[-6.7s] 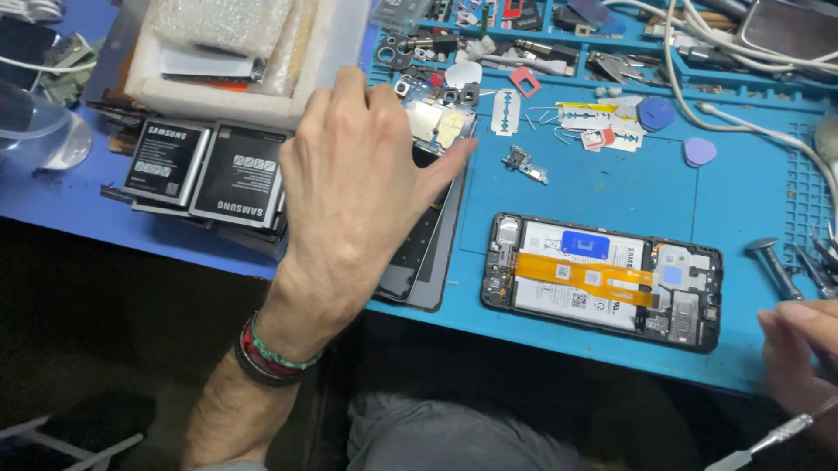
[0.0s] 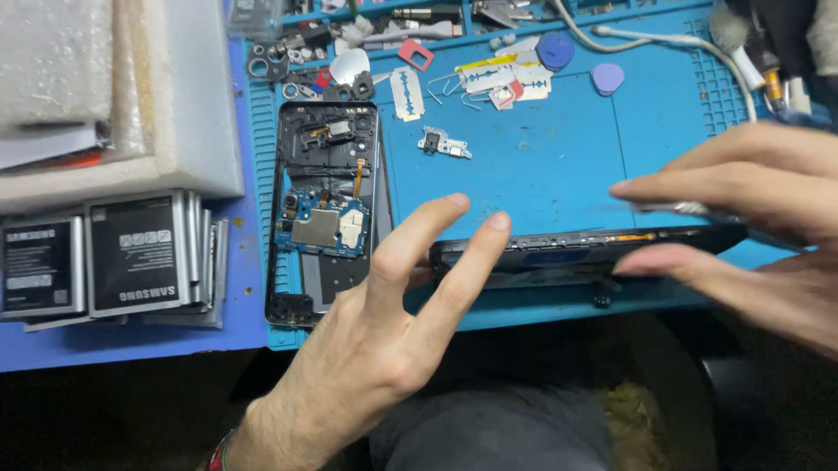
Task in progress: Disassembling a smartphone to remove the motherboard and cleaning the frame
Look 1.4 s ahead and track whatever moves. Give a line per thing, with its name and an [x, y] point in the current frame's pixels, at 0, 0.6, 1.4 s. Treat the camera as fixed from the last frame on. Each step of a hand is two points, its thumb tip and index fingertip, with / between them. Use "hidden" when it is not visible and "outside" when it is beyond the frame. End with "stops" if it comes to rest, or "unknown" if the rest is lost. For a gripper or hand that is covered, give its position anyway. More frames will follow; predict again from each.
black smartphone frame with screen and battery: [587, 251] [648, 139] [618, 228]
metal pry tool with flat blade: [707, 213] [803, 89] outside
left hand: [411, 268]/[497, 226] [534, 331]/[348, 117] [544, 200]/[601, 195]
right hand: [630, 276]/[618, 180] [728, 139]/[792, 77] outside

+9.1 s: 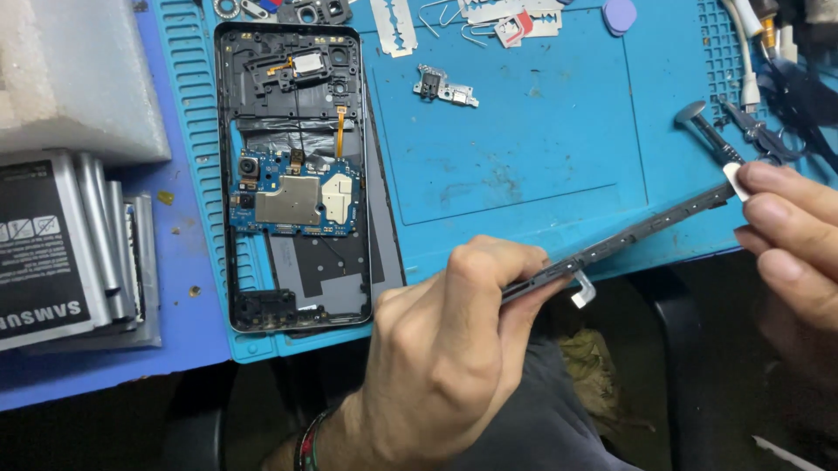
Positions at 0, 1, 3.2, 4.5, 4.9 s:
black smartphone frame with screen and battery: [615, 245] [610, 264] [639, 273] outside outside
metal pry tool with flat blade: hidden [657, 233] [783, 231] outside outside
left hand: [555, 279]/[524, 257] [552, 287]/[505, 287] [554, 287]/[548, 285] outside outside

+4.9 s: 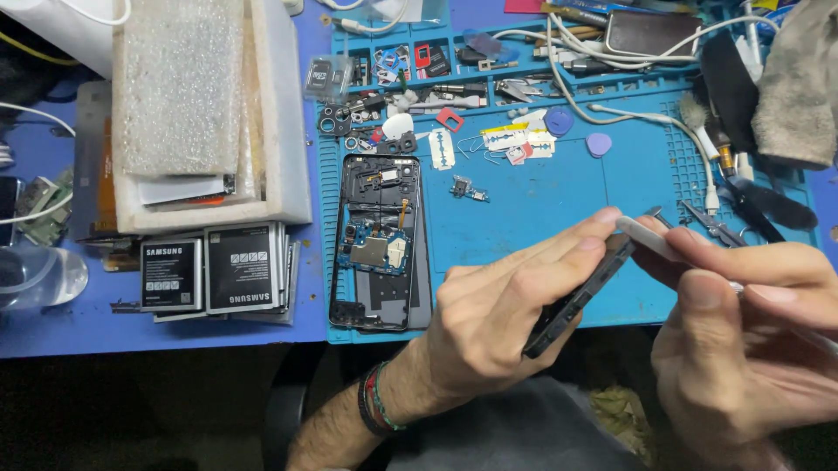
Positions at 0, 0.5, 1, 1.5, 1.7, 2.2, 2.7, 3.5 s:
metal pry tool with flat blade: [740, 288] [733, 315] [717, 336] [674, 379] [699, 355] [710, 360] [711, 358] [693, 381]
left hand: [583, 282]/[596, 246] [589, 294]/[605, 257] [584, 300]/[603, 261] [587, 305]/[594, 260] [581, 301]/[594, 255] [575, 296]/[597, 256] [582, 293]/[596, 252] [584, 293]/[590, 248]
right hand: [703, 267]/[764, 293] [701, 295]/[700, 287] [692, 290]/[684, 273] [689, 459]/[689, 391] [697, 418]/[666, 353] [714, 391]/[663, 330] [701, 409]/[662, 332] [708, 452]/[702, 371]

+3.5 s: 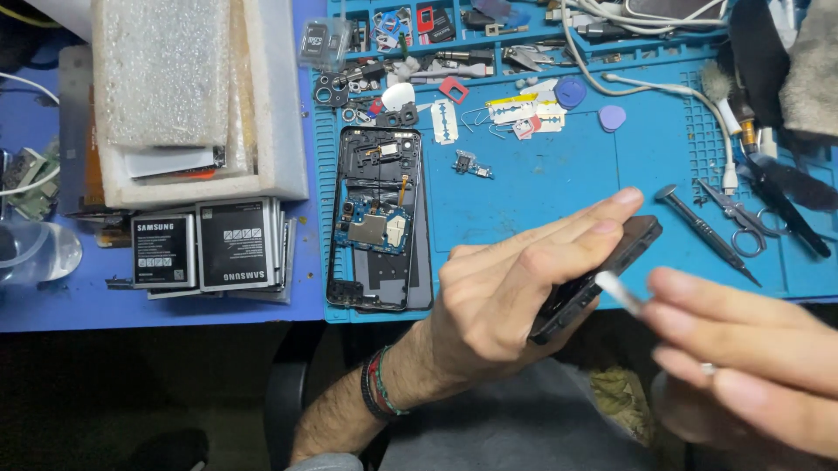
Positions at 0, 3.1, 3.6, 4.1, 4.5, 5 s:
black smartphone frame with screen and battery: [593, 281] [647, 252] [654, 254] [691, 242] [724, 204] [623, 225]
metal pry tool with flat blade: [707, 369] [774, 382] [751, 363] outside outside [760, 270]
left hand: [601, 275]/[610, 227] [626, 260]/[664, 193] [638, 265]/[673, 196] [669, 266]/[683, 212] [660, 225]/[682, 186] [580, 234]/[598, 221]
right hand: [718, 441]/[719, 360] [736, 381]/[792, 378] [728, 337]/[747, 306] [825, 253]/outside outside [710, 227]/[725, 241]

